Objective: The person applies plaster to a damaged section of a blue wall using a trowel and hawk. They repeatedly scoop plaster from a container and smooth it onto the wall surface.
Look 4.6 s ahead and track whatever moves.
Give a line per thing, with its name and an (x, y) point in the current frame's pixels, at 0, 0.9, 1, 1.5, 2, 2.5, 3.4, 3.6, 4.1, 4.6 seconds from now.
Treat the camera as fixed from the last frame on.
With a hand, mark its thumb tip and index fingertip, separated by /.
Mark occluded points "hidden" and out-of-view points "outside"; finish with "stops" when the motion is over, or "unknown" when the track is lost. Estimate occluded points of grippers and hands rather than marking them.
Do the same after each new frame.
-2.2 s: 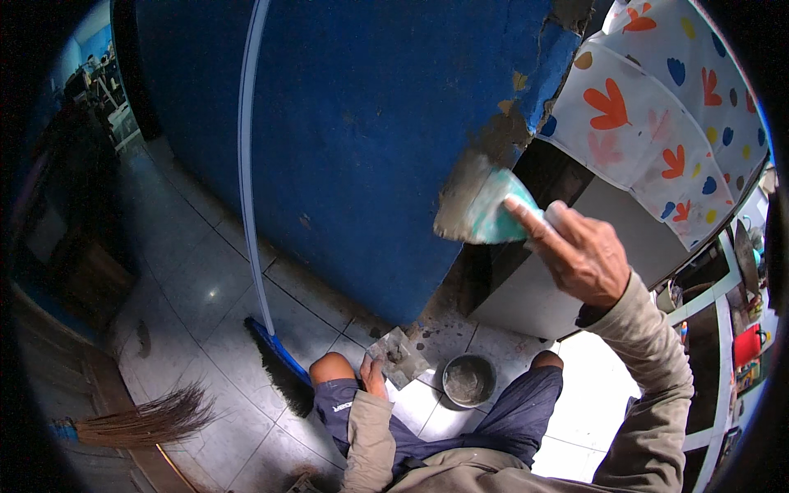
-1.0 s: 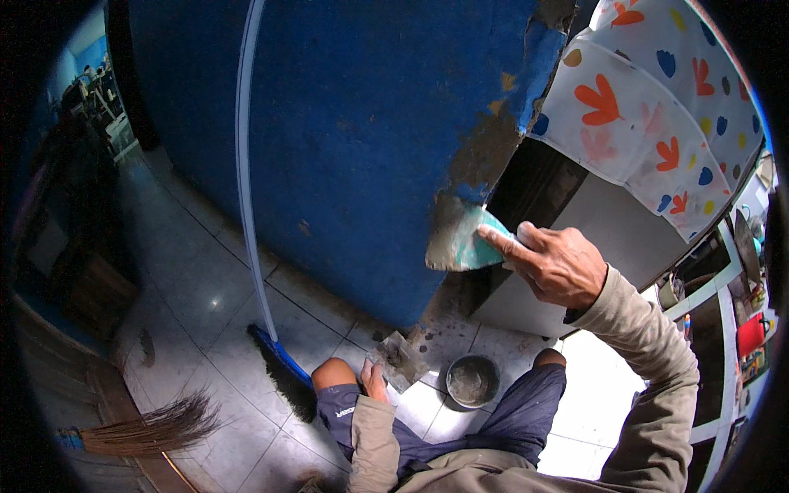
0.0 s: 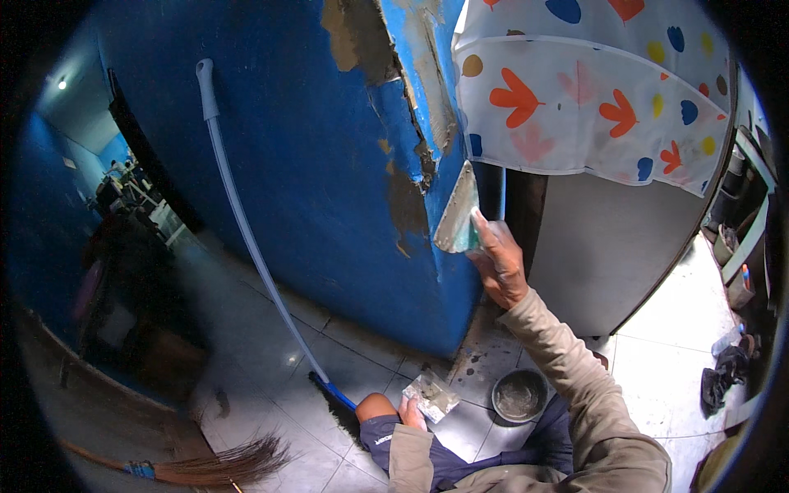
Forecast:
teal putty knife: (461, 222) (467, 245) (474, 234) (452, 223) (457, 232) (516, 327) (526, 336) (511, 355) (494, 337) (506, 311)
square tile used as a plaster hawk: (432, 396) (425, 402) (428, 400) (428, 396) (429, 394) (439, 366) (443, 357) (448, 349) (431, 356) (433, 343)
left hand: (415, 397)/(415, 385) (411, 401)/(410, 390) (411, 399)/(411, 387) (411, 397)/(409, 384) (412, 398)/(411, 384) (414, 373)/(423, 357) (419, 366)/(417, 346) (428, 364)/(428, 352) (439, 366)/(435, 350) (428, 358)/(423, 352)
right hand: (470, 257)/(473, 213) (485, 280)/(492, 231) (491, 279)/(495, 231) (469, 277)/(465, 237) (489, 276)/(477, 241) (549, 342)/(531, 325) (566, 345)/(550, 317) (557, 349)/(533, 332) (548, 338)/(528, 323) (560, 317)/(543, 304)

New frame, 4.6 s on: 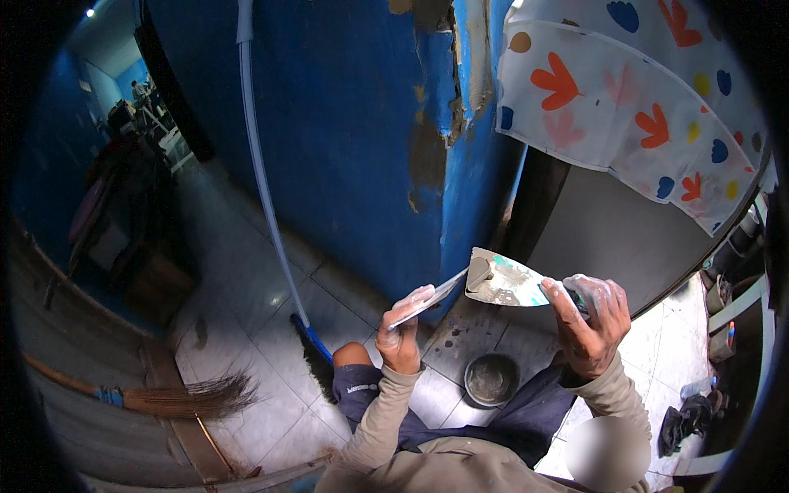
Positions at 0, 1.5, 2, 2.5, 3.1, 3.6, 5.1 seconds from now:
teal putty knife: (508, 281) (519, 112) (495, 105) (527, 159) (485, 298) (506, 309) (521, 125)
square tile used as a plaster hawk: (428, 299) (408, 326) (409, 326) (411, 320) (428, 319) (424, 287) (401, 316)
left hand: (419, 314)/(416, 306) (389, 339)/(387, 328) (390, 340)/(388, 327) (390, 332)/(388, 314) (403, 309)/(413, 282) (399, 307)/(401, 298) (390, 328)/(392, 317)
right hand: (558, 301)/(546, 281) (576, 135)/(559, 100) (567, 118)/(539, 84) (582, 200)/(572, 150) (511, 310)/(500, 281) (551, 318)/(544, 294) (583, 154)/(582, 119)

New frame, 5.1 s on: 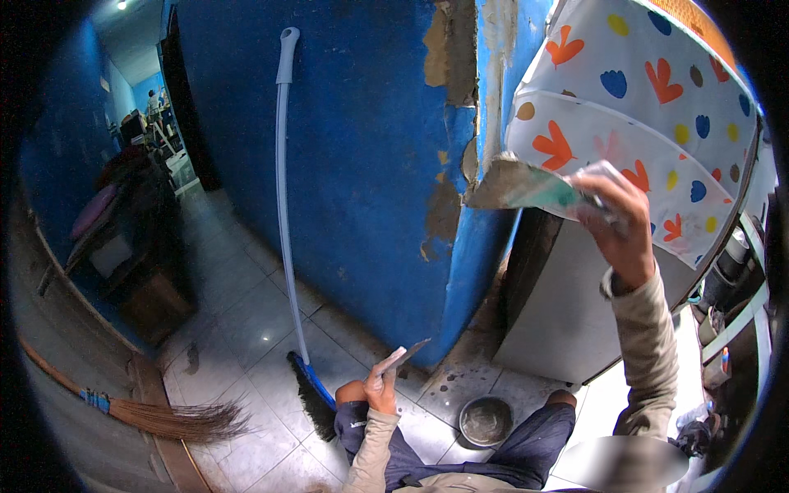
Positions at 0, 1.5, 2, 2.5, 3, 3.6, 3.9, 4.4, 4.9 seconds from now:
teal putty knife: (524, 187) (528, 85) (524, 75) (536, 80) (503, 97) (515, 53) (538, 24) (485, 168) (483, 169)
square tile used as a plaster hawk: (404, 356) (403, 378) stops
left hand: (394, 367)/(396, 357) (389, 388)/(391, 382) stops
right hand: (574, 210)/(573, 181) (564, 119)/(561, 105) (569, 112)/(568, 92) (581, 127)/(587, 103) (557, 135)/(563, 110) (563, 81)/(561, 64) (581, 67)/(585, 35) (544, 192)/(516, 153) (542, 186)/(511, 151)

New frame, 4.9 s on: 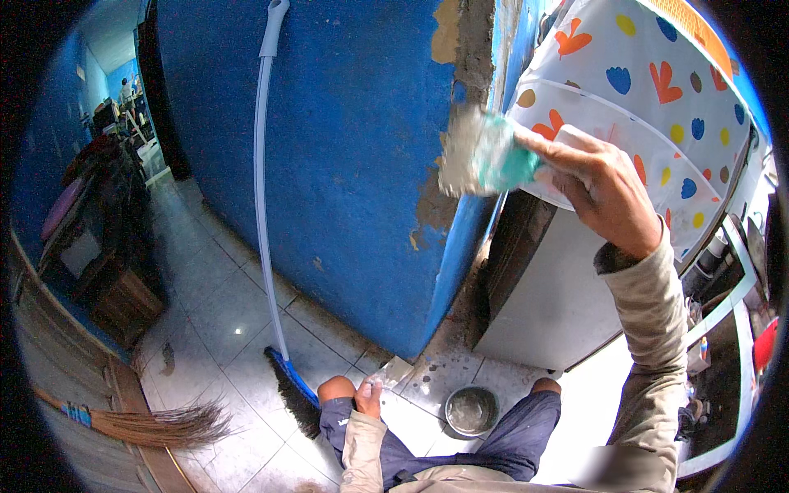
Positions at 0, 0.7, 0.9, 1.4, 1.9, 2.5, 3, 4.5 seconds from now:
teal putty knife: (491, 154) (502, 243) (463, 335) (502, 280) (484, 201) (473, 214) (479, 182) (463, 234)
square tile used as a plaster hawk: (390, 373) (394, 368) (423, 360) (400, 347) (391, 368) (392, 371) (393, 373) (383, 378)
left hand: (378, 383)/(379, 378) (376, 374)/(377, 361) (404, 347)/(412, 330) (370, 342)/(375, 323) (366, 366)/(370, 352) (368, 369)/(372, 359) (371, 370)/(372, 357) (360, 377)/(361, 362)
right hand: (551, 175)/(523, 137) (544, 279)/(525, 232) (499, 354)/(484, 319) (532, 314)/(529, 282) (529, 229)/(505, 195) (523, 243)/(498, 207) (526, 212)/(506, 175) (493, 270)/(485, 239)

